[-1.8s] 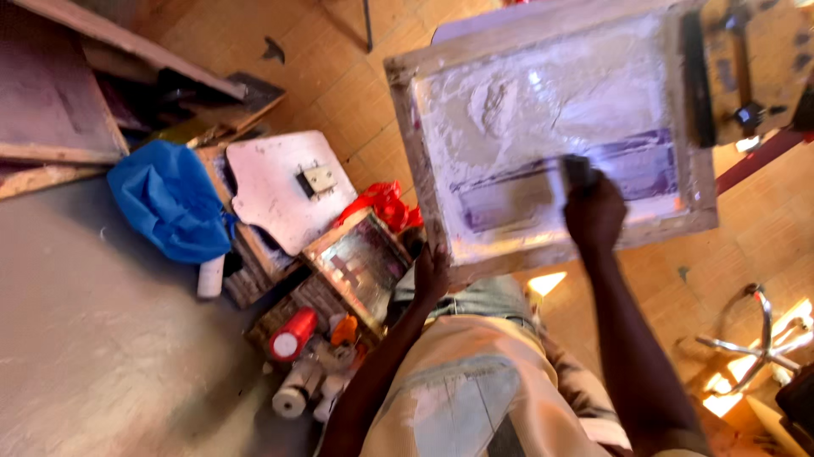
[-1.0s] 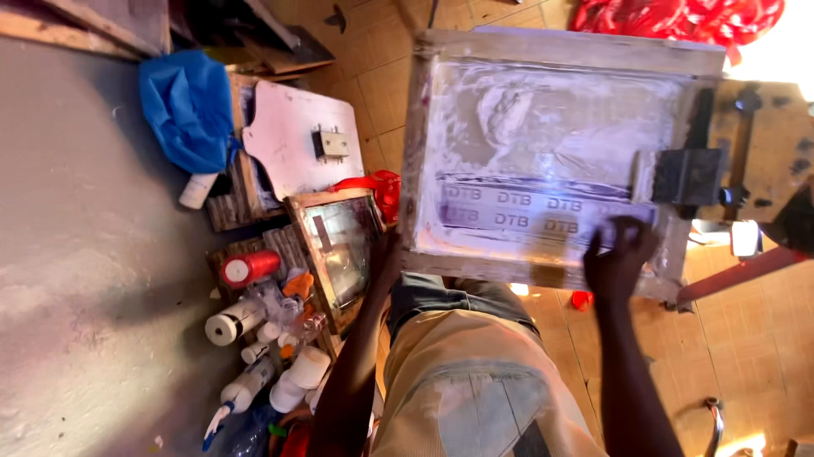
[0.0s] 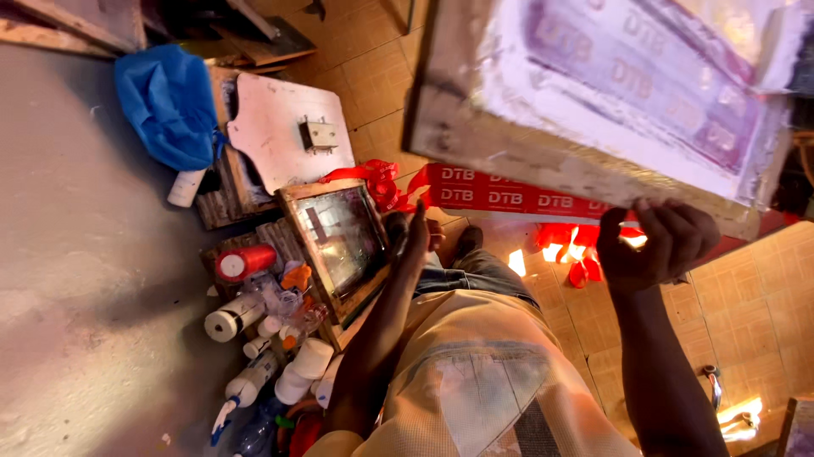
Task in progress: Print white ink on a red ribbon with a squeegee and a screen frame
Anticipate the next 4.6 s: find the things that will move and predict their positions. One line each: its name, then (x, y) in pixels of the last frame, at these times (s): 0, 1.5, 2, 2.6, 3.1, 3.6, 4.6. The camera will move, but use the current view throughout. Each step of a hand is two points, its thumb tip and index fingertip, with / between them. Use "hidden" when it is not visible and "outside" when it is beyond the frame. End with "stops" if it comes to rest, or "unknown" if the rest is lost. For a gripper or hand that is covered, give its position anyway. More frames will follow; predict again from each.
red ribbon: (528, 201) (570, 208) (619, 213) (491, 206) (482, 202) stops
left hand: (417, 198)/(427, 230) (431, 212)/(427, 213) (423, 177)/(427, 183) (292, 211)/(291, 208) (267, 200)/(270, 202) (259, 191)/(265, 192) (262, 191)/(269, 195)
right hand: (638, 206)/(639, 207) (698, 221)/(702, 228) (804, 272)/(797, 260) (673, 218)/(682, 218) (663, 216)/(672, 224) (664, 214)/(677, 230) (669, 215)/(678, 229)

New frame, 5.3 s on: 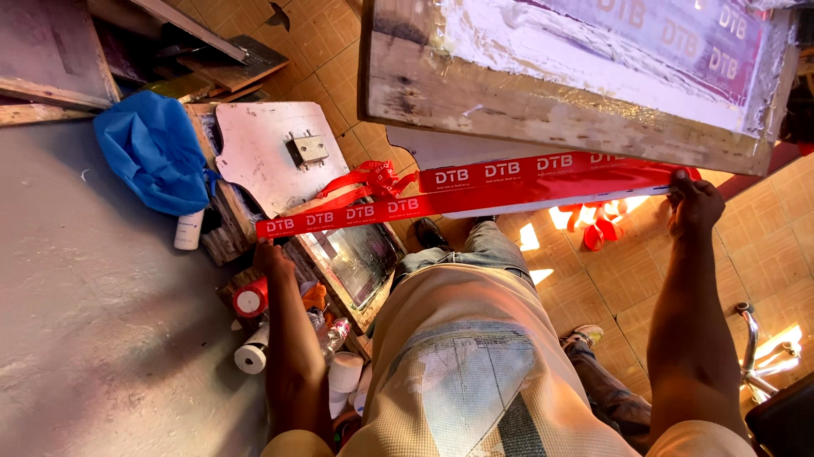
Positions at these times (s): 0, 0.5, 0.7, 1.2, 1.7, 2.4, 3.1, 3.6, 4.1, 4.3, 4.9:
red ribbon: (477, 197) (474, 195) (474, 195) (478, 195) (481, 196) (498, 198) (534, 191) (559, 187) (554, 187) (546, 189) (545, 196)
red ribbon: (528, 166) (528, 166) (528, 166) (528, 166) (528, 166) (528, 166) (528, 166) (528, 166) (528, 166) (528, 166) (546, 168)
left hand: (269, 242)/(271, 236) (253, 227)/(261, 229) (253, 226)/(260, 228) (254, 223)/(266, 227) (261, 225)/(267, 230) (472, 221)/(472, 198) (437, 190)/(426, 189) (405, 181)/(410, 188) (423, 195)/(423, 191) (424, 194)/(424, 196) (434, 188)/(434, 192)
right hand: (676, 169)/(692, 186) (676, 171)/(689, 188) (671, 178)/(690, 189) (669, 188)/(687, 193) (675, 189)/(687, 183) (519, 209)/(531, 199) (673, 187)/(660, 190) (670, 144)/(655, 145) (695, 142)/(665, 134) (693, 154)/(689, 140) (699, 176)/(700, 179)

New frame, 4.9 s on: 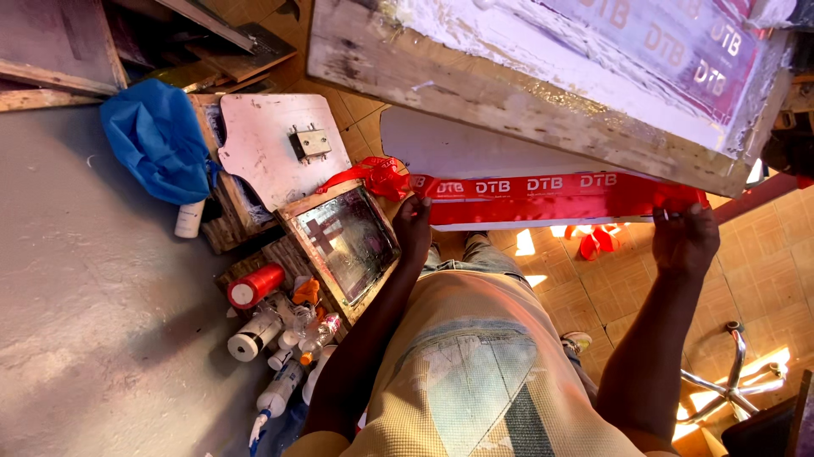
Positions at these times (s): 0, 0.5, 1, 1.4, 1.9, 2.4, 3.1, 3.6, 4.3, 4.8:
wooden screen printing frame: (572, 66) (572, 66) (572, 66) (572, 66) (572, 66) (572, 66) (572, 66) (572, 66) (572, 66) outside
red ribbon: (541, 185) (527, 210) (501, 196) (470, 197) (462, 196) (467, 197) (474, 197) (516, 202) (551, 212) (551, 212)
left hand: (428, 199)/(429, 202) (341, 201)/(344, 201) (280, 215)/(283, 209) (250, 215)/(254, 214) (243, 214)/(245, 213) (250, 213)/(253, 215) (256, 217)/(258, 213) (416, 208)/(406, 193) (436, 213)/(428, 194) (430, 217)/(437, 240)
right hand: (688, 208)/(689, 210) (715, 234)/(716, 222) (724, 201)/(733, 209) (677, 203)/(676, 188) (678, 184)/(689, 184) (676, 186)/(695, 194) (690, 186)/(702, 193) (609, 192)/(644, 193) (585, 207)/(589, 202) (606, 184)/(611, 190)

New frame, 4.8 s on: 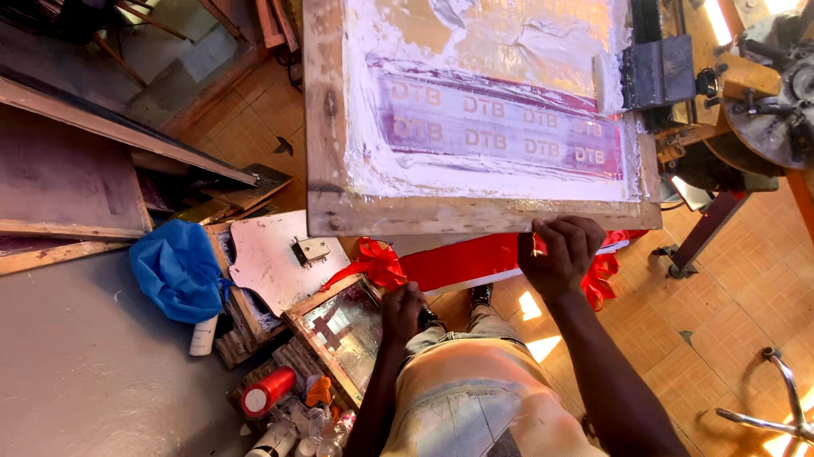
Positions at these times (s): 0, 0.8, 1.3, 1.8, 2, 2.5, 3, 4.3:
wooden screen printing frame: (483, 95) (481, 213) (488, 208) (488, 207) (490, 209) (486, 205) (482, 209) (479, 209)
dark squeegee: (649, 75) (605, 170) (564, 182) (440, 205) (436, 221) (442, 229) (589, 227) (379, 266)
left hand: (412, 283)/(423, 303) (371, 312)/(377, 325) (382, 293)/(387, 299) (384, 291)/(391, 303) stops
right hand: (530, 222)/(534, 225) (607, 185)/(624, 196) (558, 187)/(575, 183) (456, 205)/(447, 200) (453, 220)/(437, 213) (466, 233)/(453, 226) (590, 238)/(601, 232) (407, 293)/(413, 282)

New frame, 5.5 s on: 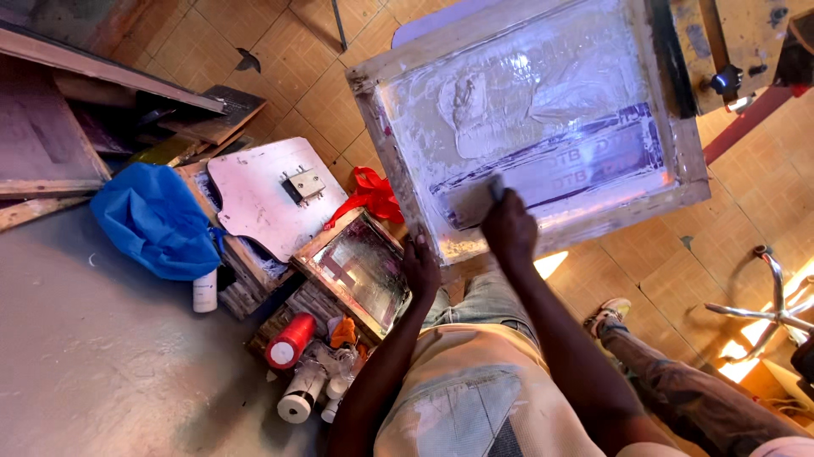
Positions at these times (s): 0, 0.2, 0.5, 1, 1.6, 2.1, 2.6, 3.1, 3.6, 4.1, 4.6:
wooden screen printing frame: (528, 124) (530, 132) (531, 131) (527, 141) (572, 131) (657, 148) (685, 98) outside stops
dark squeegee: (496, 189) (439, 218) (464, 213) (659, 89) outside outside outside outside outside hidden hidden
red ribbon: hidden hidden hidden hidden hidden hidden hidden (548, 196) (563, 186) (575, 187) (576, 190)
left hand: (421, 234)/(426, 248) (425, 238)/(424, 251) (423, 235)/(424, 250) (418, 244)/(423, 249) (423, 264)/(429, 290) (418, 261)/(427, 250) (449, 234)/(447, 235) (439, 219)/(450, 225) (437, 223)/(444, 229) (458, 237)/(450, 236) (462, 225)/(467, 224)
right hand: (499, 210)/(504, 201) (429, 232)/(446, 220) (468, 216)/(479, 210) (652, 83)/(670, 76) (569, 242)/(576, 237) (607, 276)/(610, 283) (648, 236)/(659, 226) (650, 192)/(666, 186) (695, 139)/(687, 140) (716, 154)/(718, 152) (705, 164)/(710, 157)

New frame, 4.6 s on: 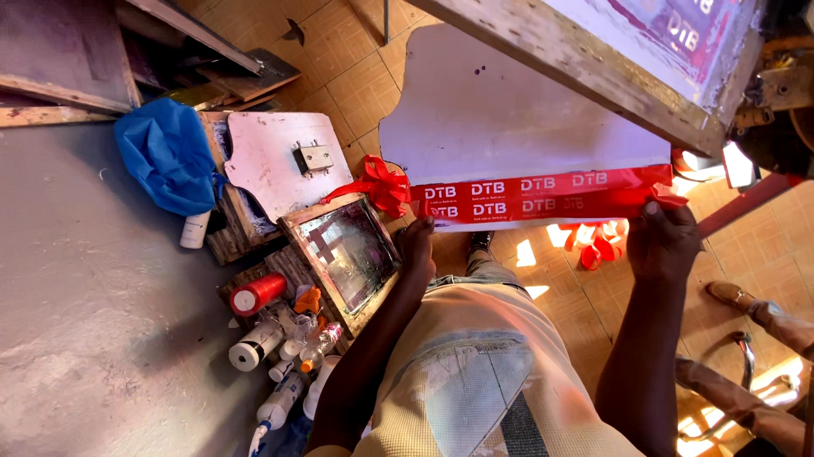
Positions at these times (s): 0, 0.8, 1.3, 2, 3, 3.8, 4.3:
red ribbon: (534, 207) (510, 215) (490, 219) (480, 223) (479, 222) (516, 219) (540, 217)
left hand: (432, 218)/(437, 219) (316, 229)/(318, 226) (286, 239)/(290, 239) (274, 250)/(279, 246) (273, 245)/(278, 244) (410, 236)/(407, 217) (418, 237)/(422, 227)
right hand: (650, 207)/(655, 201) (692, 204)/(699, 205) (665, 208)/(671, 211) (666, 208)/(679, 220) (667, 206)/(676, 219) (540, 229)/(549, 218) (669, 216)/(670, 209)

